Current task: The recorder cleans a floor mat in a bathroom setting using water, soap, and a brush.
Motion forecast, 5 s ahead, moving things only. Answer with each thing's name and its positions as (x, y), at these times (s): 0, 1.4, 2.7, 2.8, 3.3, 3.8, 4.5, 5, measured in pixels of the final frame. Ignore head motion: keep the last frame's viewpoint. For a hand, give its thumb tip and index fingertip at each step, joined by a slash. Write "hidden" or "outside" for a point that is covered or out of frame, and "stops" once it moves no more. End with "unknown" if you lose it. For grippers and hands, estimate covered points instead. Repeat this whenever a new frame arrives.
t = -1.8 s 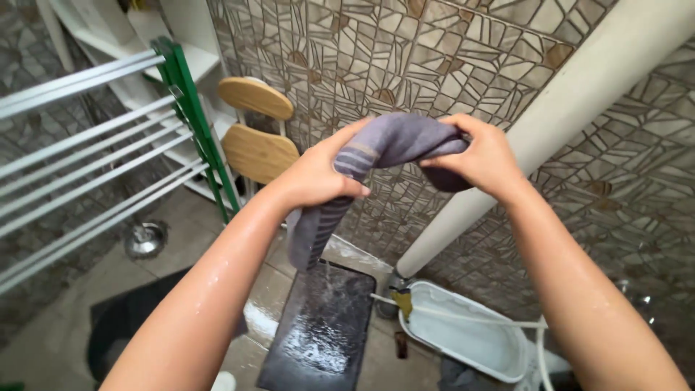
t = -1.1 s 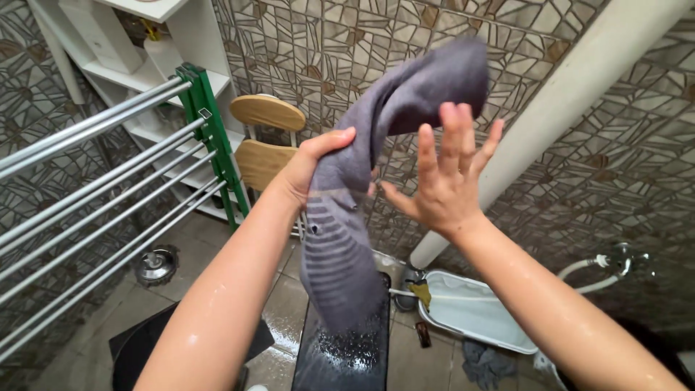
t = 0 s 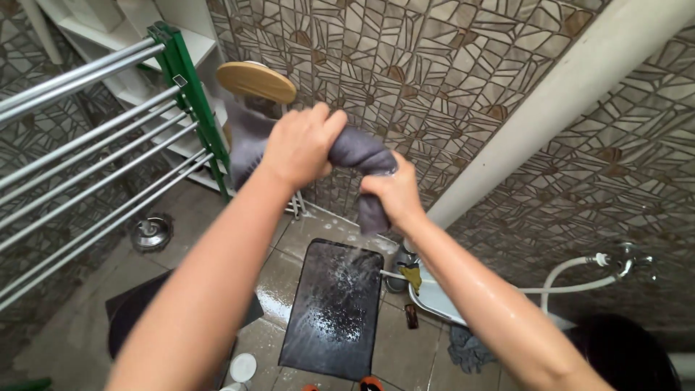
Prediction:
purple-grey striped cloth mat: (345, 149) (334, 134) (229, 195) (181, 209) (141, 244) (37, 326) outside outside
left hand: (324, 158)/(336, 127) (346, 134)/(355, 126) (232, 191)/(239, 185) (199, 217)/(201, 200) (156, 310)/(135, 270) (36, 342)/(44, 309) outside outside
right hand: (362, 184)/(367, 166) (378, 236)/(339, 199) (300, 259)/(284, 225) (294, 250)/(274, 232) (160, 225)/(153, 229) (49, 310)/(46, 279) outside outside

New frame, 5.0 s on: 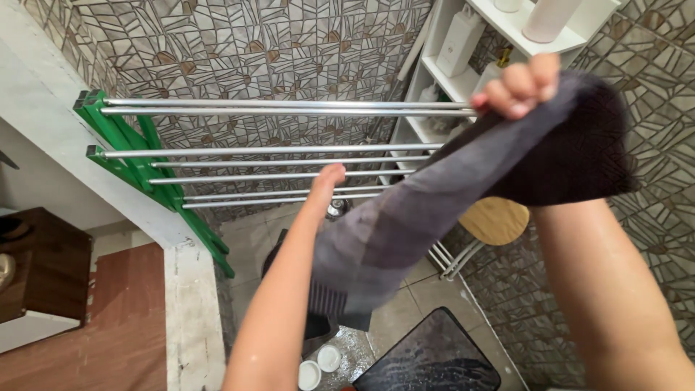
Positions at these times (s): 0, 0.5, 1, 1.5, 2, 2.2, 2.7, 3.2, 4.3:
purple-grey striped cloth mat: (445, 195) (506, 237) (436, 203) (380, 193) (346, 180) (342, 144) (340, 164) (342, 206) (306, 214)
left hand: (345, 174)/(347, 171) (363, 244)/(375, 241) (323, 212)/(332, 202) (385, 165)/(411, 132) (293, 156)/(294, 146) (286, 97)/(287, 76) (301, 200)/(307, 176) (301, 203)/(299, 194) (213, 203)/(209, 207)
right hand: (556, 84)/(550, 108) (678, 125)/(657, 131) (489, 151)/(472, 160) (436, 111)/(457, 131) (435, 136)/(425, 133) (394, 93)/(386, 85) (371, 185)/(360, 167) (375, 193)/(366, 185) (382, 171)/(398, 138)

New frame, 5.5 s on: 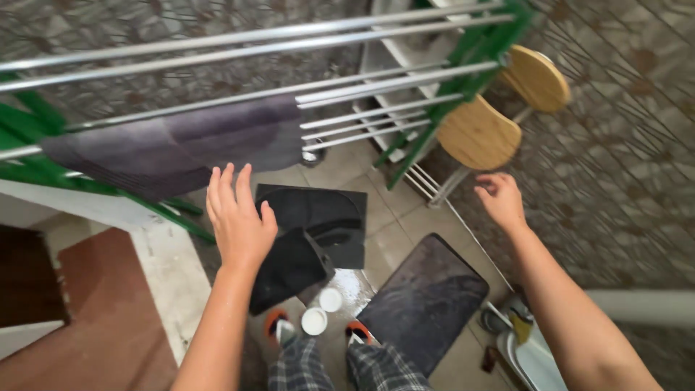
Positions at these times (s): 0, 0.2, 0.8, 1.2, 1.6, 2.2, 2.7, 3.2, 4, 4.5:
brown wooden scrub brush: (490, 359) (490, 359) (490, 359) (490, 359) (490, 359) (544, 362) (570, 382) (482, 300) (438, 268) (461, 262)
left hand: (264, 207)/(246, 168) (293, 219)/(282, 184) (378, 303)/(380, 271) (406, 331)/(409, 306) (424, 323)/(427, 303) (441, 331)/(441, 308) (438, 322)/(437, 303) (410, 310)/(405, 294) (406, 311)/(394, 288) (406, 312)/(394, 288)
right hand: (477, 191)/(481, 180) (509, 231)/(512, 223) (598, 356)/(601, 348) outside/(569, 384) (512, 372)/(514, 367) (533, 376)/(546, 357) outside/(563, 380) (479, 310)/(481, 297) (434, 273)/(433, 266) (450, 261)/(451, 256)

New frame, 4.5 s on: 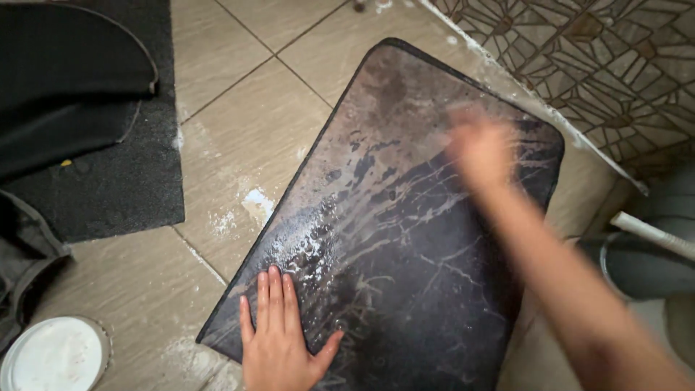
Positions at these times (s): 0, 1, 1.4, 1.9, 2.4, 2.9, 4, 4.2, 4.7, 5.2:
brown wooden scrub brush: (469, 136) (513, 178) (513, 178) (513, 178) (513, 178) (513, 178) (513, 178) (513, 178) (513, 178) (512, 164)
round white plastic lid: (54, 358) (54, 358) (156, 270) (413, 179) (351, 182) (461, 181) outside outside outside (381, 268)
left hand: (340, 335)/(283, 278) (227, 341)/(177, 332) (231, 344)/(178, 332) (236, 333)/(186, 323) (240, 330)/(188, 323) (245, 327)/(194, 318) (609, 358)/(604, 293) (602, 367)/(593, 303) (550, 389)/(547, 374) (369, 302)/(373, 278)
right hand: (437, 149)/(436, 134) (133, 332)/(76, 342) (173, 322)/(170, 312) (436, 223)/(423, 229) (385, 196)/(371, 205) (495, 211)/(500, 221) outside outside outside (506, 201)/(545, 161)

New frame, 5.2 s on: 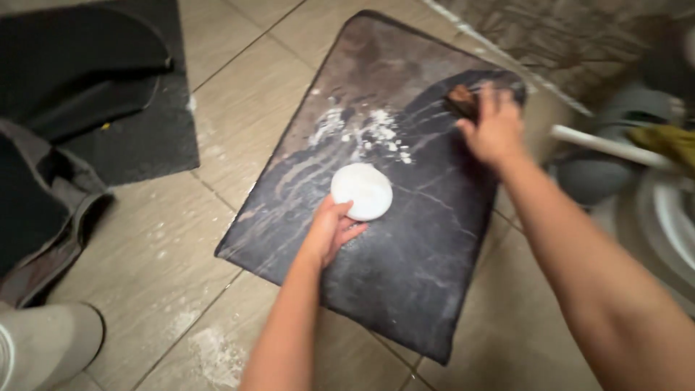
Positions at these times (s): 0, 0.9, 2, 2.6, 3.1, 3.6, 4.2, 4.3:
brown wooden scrub brush: (467, 104) (371, 175) (411, 177) (413, 177) (429, 132) (425, 90) (300, 180) (300, 186)
round white plastic lid: (362, 191) (351, 186) (356, 168) (148, 189) (119, 212) stops
left hand: (349, 203)/(353, 191) (337, 194)/(346, 187) (351, 192)/(349, 168) (201, 201)/(170, 202) (278, 240)/(246, 213) (278, 239)/(244, 212) (275, 238)/(237, 213) (274, 238)/(237, 213)
right hand: (457, 126)/(483, 87) (366, 202)/(349, 176) (400, 194)/(407, 165) (398, 193)/(407, 164) (406, 148)/(415, 140) (384, 101)/(382, 96) (292, 181)/(292, 157) (286, 186)/(287, 175)

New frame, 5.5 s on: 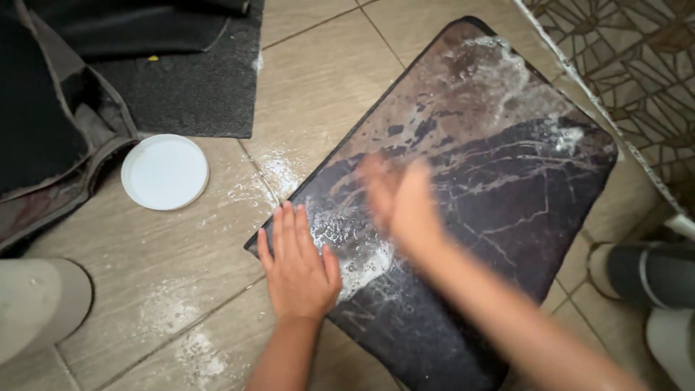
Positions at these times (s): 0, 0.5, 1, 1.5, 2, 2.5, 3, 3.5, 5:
brown wooden scrub brush: (386, 182) (379, 273) (402, 254) (360, 209) (325, 105) (288, 134) (446, 133) (396, 146) (575, 205)
left hand: (325, 246)/(296, 207) (322, 249)/(300, 210) (328, 185)/(313, 141) (297, 224)/(275, 183) (286, 218)/(267, 180) (283, 220)/(265, 181) (311, 227)/(267, 177) (313, 229)/(269, 179) (425, 230)/(407, 183)
right hand: (431, 139)/(399, 157) (412, 229)/(388, 238) (395, 232)/(412, 244) (342, 223)/(373, 233) (318, 130)/(318, 110) (283, 160)/(276, 127) (440, 137)/(437, 148) (402, 151)/(416, 139) (549, 213)/(577, 184)

